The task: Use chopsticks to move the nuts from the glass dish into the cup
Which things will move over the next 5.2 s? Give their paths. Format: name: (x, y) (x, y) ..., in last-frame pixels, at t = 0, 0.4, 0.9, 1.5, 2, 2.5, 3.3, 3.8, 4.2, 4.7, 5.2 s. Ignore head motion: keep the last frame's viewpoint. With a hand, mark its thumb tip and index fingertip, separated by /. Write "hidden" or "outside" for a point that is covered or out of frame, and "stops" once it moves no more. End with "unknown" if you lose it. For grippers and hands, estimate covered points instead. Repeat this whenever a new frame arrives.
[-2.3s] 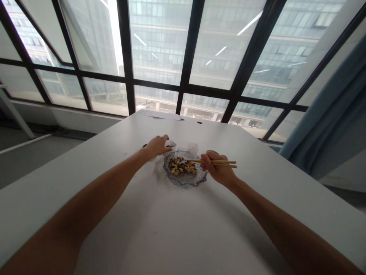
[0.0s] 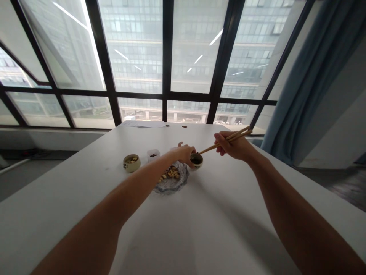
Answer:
pair of wooden chopsticks: (224, 141) (220, 143) (204, 154) (195, 159) (198, 153) (199, 152) (194, 158) (178, 154) (188, 160) (193, 161) (194, 160)
left hand: (195, 169)/(195, 155) (196, 167)/(193, 156) (162, 148)/(160, 141) (138, 156)/(134, 152) (143, 164)/(136, 154) (144, 168)/(139, 155) (156, 159)/(156, 145) (154, 158)/(154, 143) (154, 158)/(152, 147) (140, 161)/(135, 152) (142, 166)/(135, 154)
right hand: (214, 135)/(216, 146) (208, 137)/(213, 149) (191, 148)/(197, 161) (182, 154)/(186, 165) (191, 143)/(191, 154) (194, 141)/(193, 152) (188, 149)/(186, 157) (167, 150)/(170, 157) (180, 148)/(182, 163) (186, 153)/(186, 162) (188, 151)/(186, 161)

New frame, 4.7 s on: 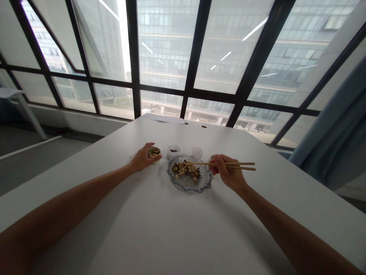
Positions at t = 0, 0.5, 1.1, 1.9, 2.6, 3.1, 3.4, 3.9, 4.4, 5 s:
pair of wooden chopsticks: (220, 165) (220, 165) (204, 154) (217, 168) (210, 163) (228, 172) (230, 180) (227, 182) (227, 183) (228, 179)
right hand: (214, 155)/(209, 165) (216, 154)/(210, 163) (202, 143)/(196, 154) (207, 159)/(206, 172) (202, 154)/(200, 164) (232, 162)/(223, 171) (233, 170)/(222, 177) (225, 173)/(218, 178) (222, 174)/(217, 179) (228, 170)/(223, 176)

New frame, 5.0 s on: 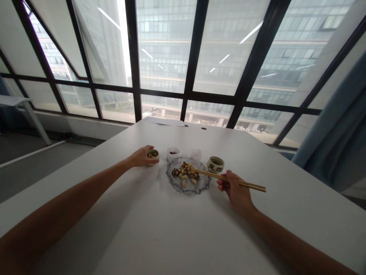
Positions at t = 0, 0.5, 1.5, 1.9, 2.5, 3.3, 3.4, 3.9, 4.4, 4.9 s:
pair of wooden chopsticks: (228, 180) (232, 178) (208, 166) (211, 167) (228, 179) (223, 178) (224, 178) (226, 182) (225, 185) (226, 181)
left hand: (160, 160)/(155, 148) (177, 156)/(176, 142) (175, 155)/(172, 144) (161, 155)/(157, 148) (161, 157)/(154, 147) (160, 157)/(154, 147) (160, 157)/(154, 147) (161, 161)/(155, 150) stops
right hand: (227, 170)/(222, 176) (232, 168)/(225, 174) (204, 156)/(200, 167) (208, 157)/(203, 168) (227, 169)/(219, 176) (220, 169)/(214, 176) (223, 168)/(216, 176) (224, 172)/(217, 179) (221, 176)/(215, 183) (227, 171)/(219, 178)

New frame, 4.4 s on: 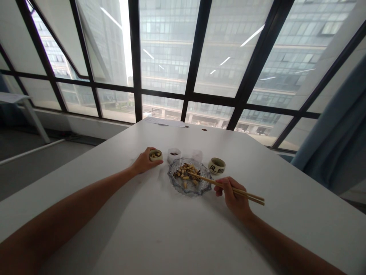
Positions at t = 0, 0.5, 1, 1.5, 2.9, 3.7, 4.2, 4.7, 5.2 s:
pair of wooden chopsticks: (226, 187) (227, 183) (227, 182) (227, 183) (213, 164) (222, 165) (226, 166) (226, 166) (209, 151)
left hand: (162, 161)/(156, 150) (162, 161)/(156, 150) (162, 161)/(156, 150) (162, 161)/(156, 151) (162, 161)/(157, 151) (162, 165)/(157, 151) (165, 155)/(160, 145) (177, 155)/(178, 141) (179, 156)/(179, 141)
right hand: (223, 178)/(216, 184) (229, 173)/(220, 179) (229, 171)/(220, 178) (228, 173)/(219, 180) (206, 157)/(206, 167) (225, 155)/(217, 163) (230, 156)/(220, 164) (223, 156)/(215, 163) (206, 143)/(202, 152)

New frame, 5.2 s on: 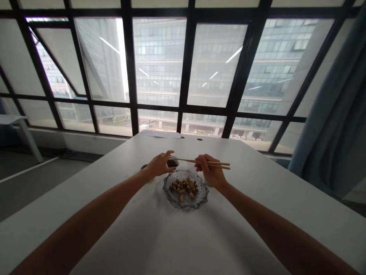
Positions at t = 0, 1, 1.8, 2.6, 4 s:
pair of wooden chopsticks: (202, 163) (213, 184) (216, 180) (214, 180) (217, 176)
left hand: (175, 168)/(174, 153) (176, 174)/(176, 167) stops
right hand: (199, 155)/(196, 163) (200, 177)/(214, 191) (202, 175)/(213, 186) (198, 175)/(213, 186) (204, 167)/(211, 180)

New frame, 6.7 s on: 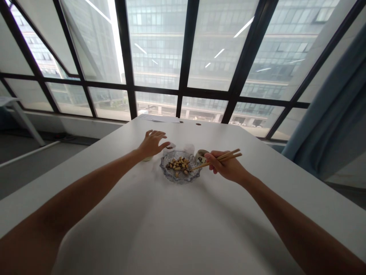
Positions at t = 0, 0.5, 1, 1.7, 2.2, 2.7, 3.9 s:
pair of wooden chopsticks: (216, 160) (218, 160) (216, 165) (213, 167) (212, 168) (214, 167) (210, 169)
left hand: (169, 143)/(168, 139) (154, 151)/(151, 145) (156, 154)/(150, 144) stops
right hand: (204, 154)/(209, 166) (208, 153)/(212, 165) (201, 160)/(210, 170) (200, 164)/(211, 174) (198, 165)/(212, 175) (200, 163)/(213, 173) (198, 167)/(213, 174)

